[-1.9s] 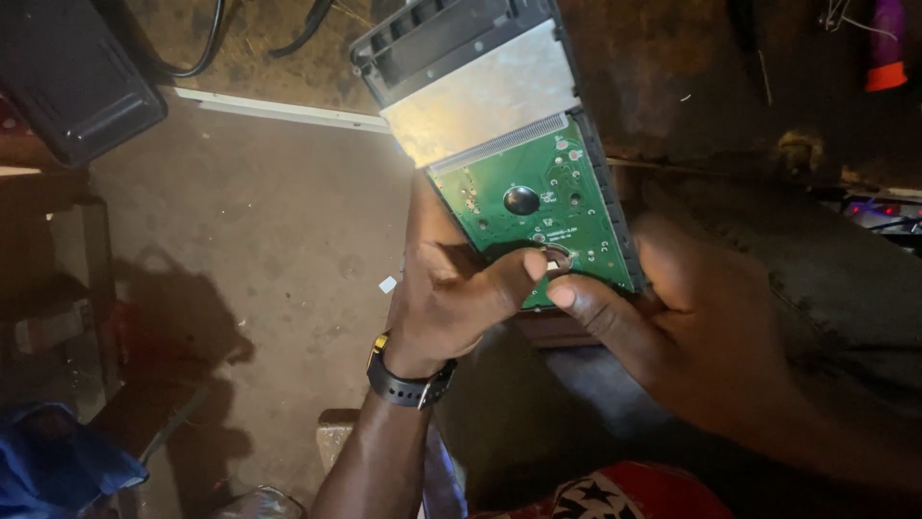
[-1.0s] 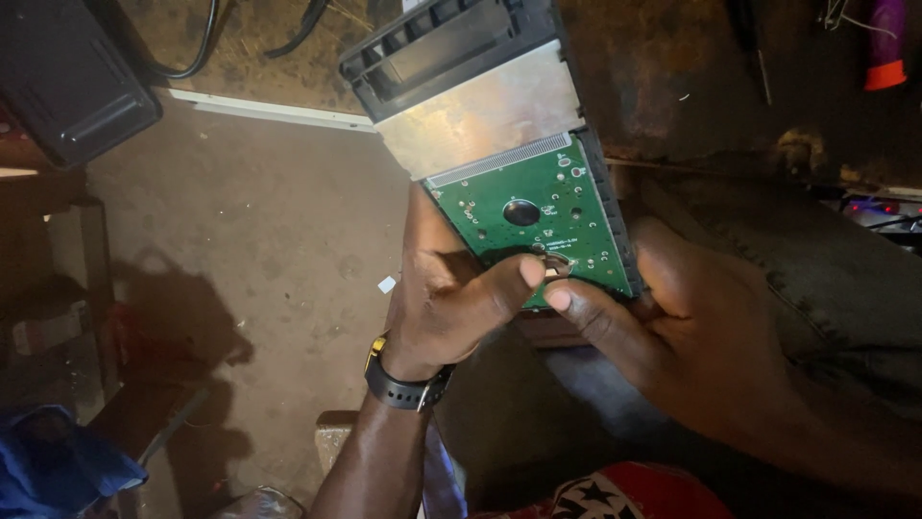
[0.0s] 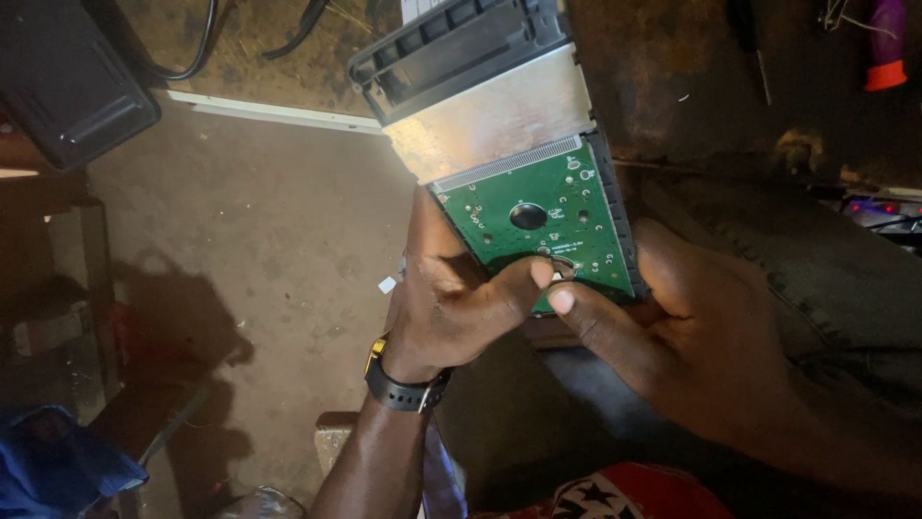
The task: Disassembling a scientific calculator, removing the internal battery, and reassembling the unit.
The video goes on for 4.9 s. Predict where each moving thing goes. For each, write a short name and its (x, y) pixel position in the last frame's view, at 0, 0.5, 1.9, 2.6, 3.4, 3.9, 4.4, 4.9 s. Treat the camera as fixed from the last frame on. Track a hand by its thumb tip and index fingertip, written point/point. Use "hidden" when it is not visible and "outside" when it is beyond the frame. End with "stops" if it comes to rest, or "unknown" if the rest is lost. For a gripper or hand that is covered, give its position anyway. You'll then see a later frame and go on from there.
Casio scientific calculator: (507, 159) (510, 158) (524, 133) (500, 125) (514, 126) (558, 139) stops
silver coin cell battery: (560, 271) (559, 270) (560, 247) (547, 238) (549, 237) (574, 246) (575, 226) (573, 224)
left hand: (544, 267)/(492, 162) (544, 266)/(498, 162) (553, 247)/(511, 144) (550, 237)/(483, 121) (546, 236)/(503, 133) (573, 243)/(554, 170) (573, 245)/(558, 163) (569, 242)/(554, 151)
right hand: (564, 297)/(582, 280) (563, 296)/(566, 265) (567, 274)/(570, 265) (663, 208)/(651, 187) (650, 271)/(615, 213) (628, 247)/(595, 222) (613, 215)/(588, 199) (593, 218)/(586, 197)

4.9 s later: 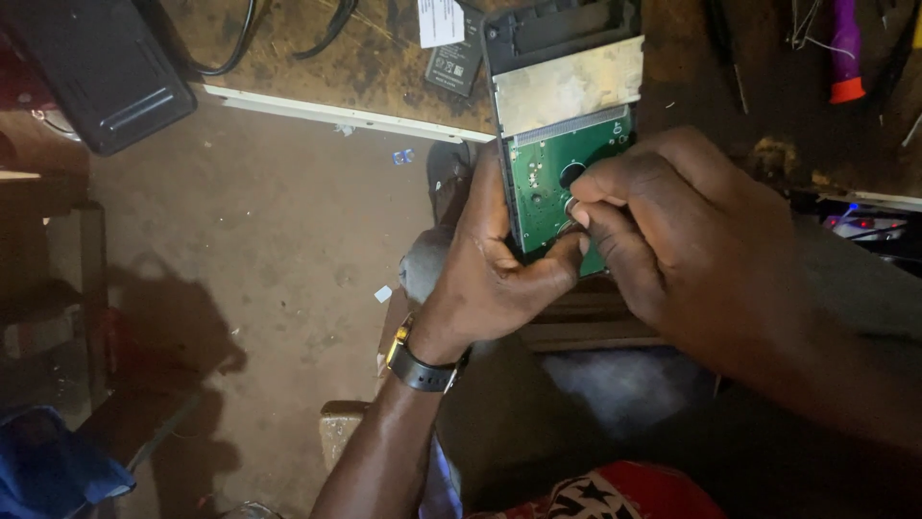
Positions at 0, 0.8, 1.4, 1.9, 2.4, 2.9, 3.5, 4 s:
Casio scientific calculator: (566, 130) (577, 131) (568, 135) (496, 114) (486, 112) (494, 115) (500, 116) (501, 119)
silver coin cell battery: (575, 211) (579, 228) (584, 218) (582, 209) (569, 200) stops
left hand: (571, 227)/(559, 143) (580, 240)/(561, 146) (581, 225)/(557, 138) (544, 188)/(487, 108) (544, 180)/(478, 105) (546, 185)/(484, 113) (548, 188)/(489, 113) (545, 189)/(490, 107)
right hand: (593, 205)/(587, 186) (632, 210)/(593, 188) (614, 211)/(602, 194) (610, 213)/(598, 188) (596, 214)/(578, 187) (570, 222)/(574, 202) (569, 223)/(598, 186) (581, 214)/(596, 189)

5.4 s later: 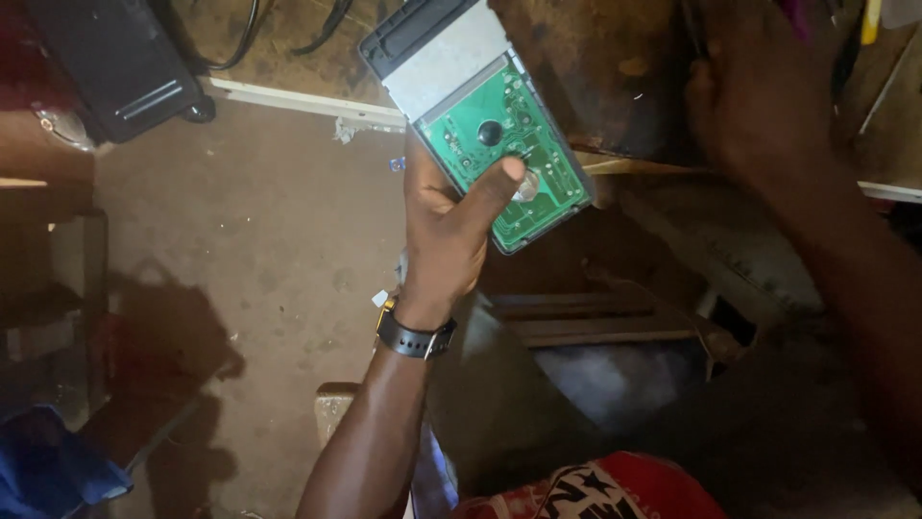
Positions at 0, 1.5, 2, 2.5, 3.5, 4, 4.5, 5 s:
Casio scientific calculator: (475, 112) (479, 121) (471, 116) (473, 105) (457, 143) (420, 209) (448, 148) (467, 157)
silver coin cell battery: (526, 186) (516, 196) (518, 184) (533, 168) (538, 173) hidden hidden hidden
black precision screwdriver: (699, 32) (618, 191) (574, 254) (547, 236) (544, 269) (533, 318) (566, 217) (566, 213)
left hand: (514, 162)/(448, 79) (506, 162)/(457, 94) (491, 154)/(444, 82) (492, 157)/(450, 88) (375, 162)/(459, 80) (362, 175)/(402, 167) (366, 124)/(391, 83) (389, 131)/(416, 134)
right hand: (697, 71)/(709, 32) (566, 219)/(553, 201) (576, 228)/(543, 197) (503, 262)/(543, 165) (550, 240)/(539, 180) (502, 299)/(501, 236) (530, 240)/(506, 239) (518, 242)/(527, 257)

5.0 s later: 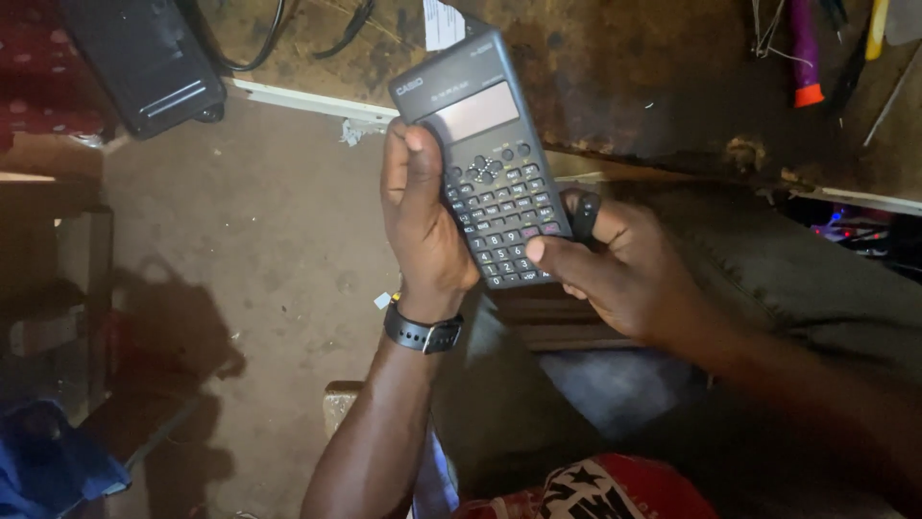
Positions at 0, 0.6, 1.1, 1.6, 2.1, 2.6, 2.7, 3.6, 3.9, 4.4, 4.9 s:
Casio scientific calculator: (486, 161) (486, 166) (482, 183) (483, 182) (481, 176) (482, 176) (483, 176) (476, 169) (475, 168) (475, 178) (472, 198)
black precision screwdriver: (585, 219) (583, 223) (579, 241) (578, 237) (578, 226) (583, 228) (581, 223) (579, 212) (573, 210) (573, 215) (569, 256)
left hand: (413, 133)/(437, 137) (526, 167)/(463, 100) (538, 192)/(509, 147) (548, 195)/(506, 146) (535, 175)/(504, 136) (534, 177)/(502, 133) (533, 177)/(504, 133) (522, 159)/(490, 132) (519, 162)/(491, 129) (465, 169)/(483, 124) (338, 141)/(462, 147)
right hand: (531, 245)/(540, 261) (530, 252)/(548, 271) (522, 248)/(542, 255) (528, 255)/(540, 259) (512, 258)/(527, 255) (515, 251)/(535, 248) (509, 252)/(528, 245) (528, 245)/(533, 246) (518, 245)/(523, 244) (510, 246)/(520, 240) (543, 240)/(556, 221)

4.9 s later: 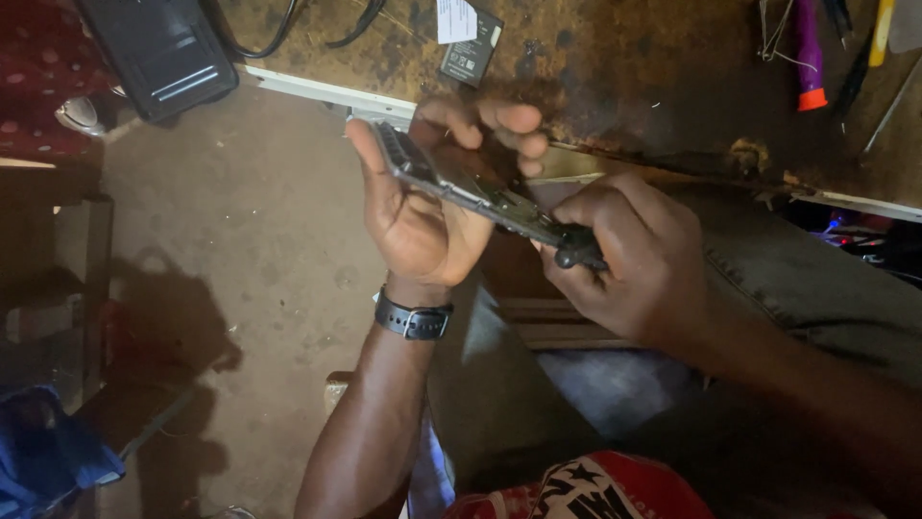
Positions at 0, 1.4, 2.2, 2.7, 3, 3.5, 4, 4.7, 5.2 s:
Casio scientific calculator: (483, 192) (578, 195) (557, 179) (566, 179) (553, 184) (539, 183) (533, 163) (572, 130) (568, 139)
silver coin cell battery: hidden (592, 255) (571, 236) (578, 235) (564, 242) (555, 246) (543, 236) (566, 204) (560, 209)
black precision screwdriver: (576, 251) hidden hidden hidden outside (706, 185) (643, 206) (667, 185) (665, 192)
left hand: (352, 132)/(475, 139) (496, 177)/(625, 106) (483, 160)/(599, 100) (494, 160)/(604, 102) (485, 153)/(599, 104) (453, 144)/(564, 107) (448, 129)/(539, 104) (562, 170)/(547, 93) (563, 193)/(544, 107)
right hand: (551, 235)/(565, 217) outside outside outside outside (680, 205)/(634, 220) (622, 209)/(601, 199) (639, 188)/(629, 172) (635, 194)/(623, 187)

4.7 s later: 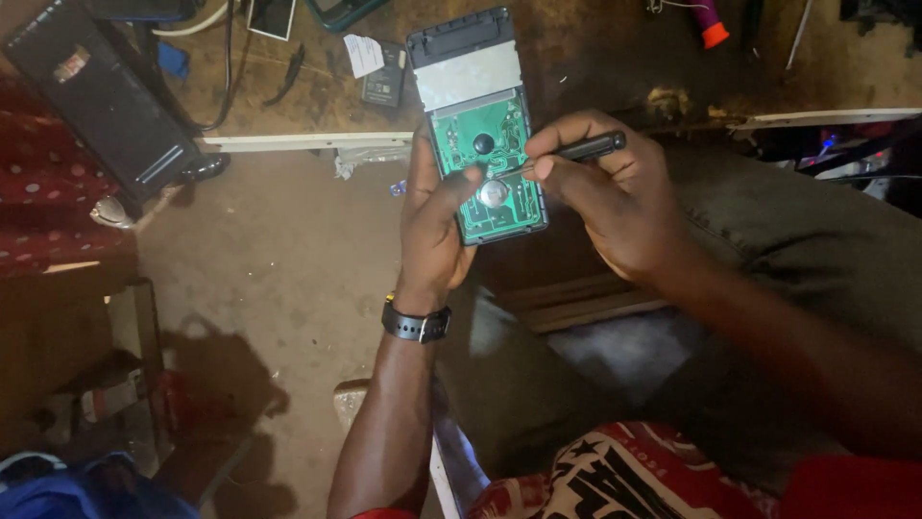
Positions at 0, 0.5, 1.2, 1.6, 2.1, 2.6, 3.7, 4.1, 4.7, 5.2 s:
Casio scientific calculator: (478, 127) (484, 135) (488, 137) (491, 138) stops
silver coin cell battery: (493, 193) (495, 199) (498, 200) (501, 202) (500, 209) stops
left hand: (474, 164)/(452, 101) (489, 184)/(459, 113) (488, 200)/(456, 124) (494, 206)/(463, 119) (493, 207)/(470, 121) (490, 207)/(473, 125) (491, 203)/(451, 105) (489, 204)/(451, 107) (490, 202)/(459, 111) (489, 203)/(464, 123)

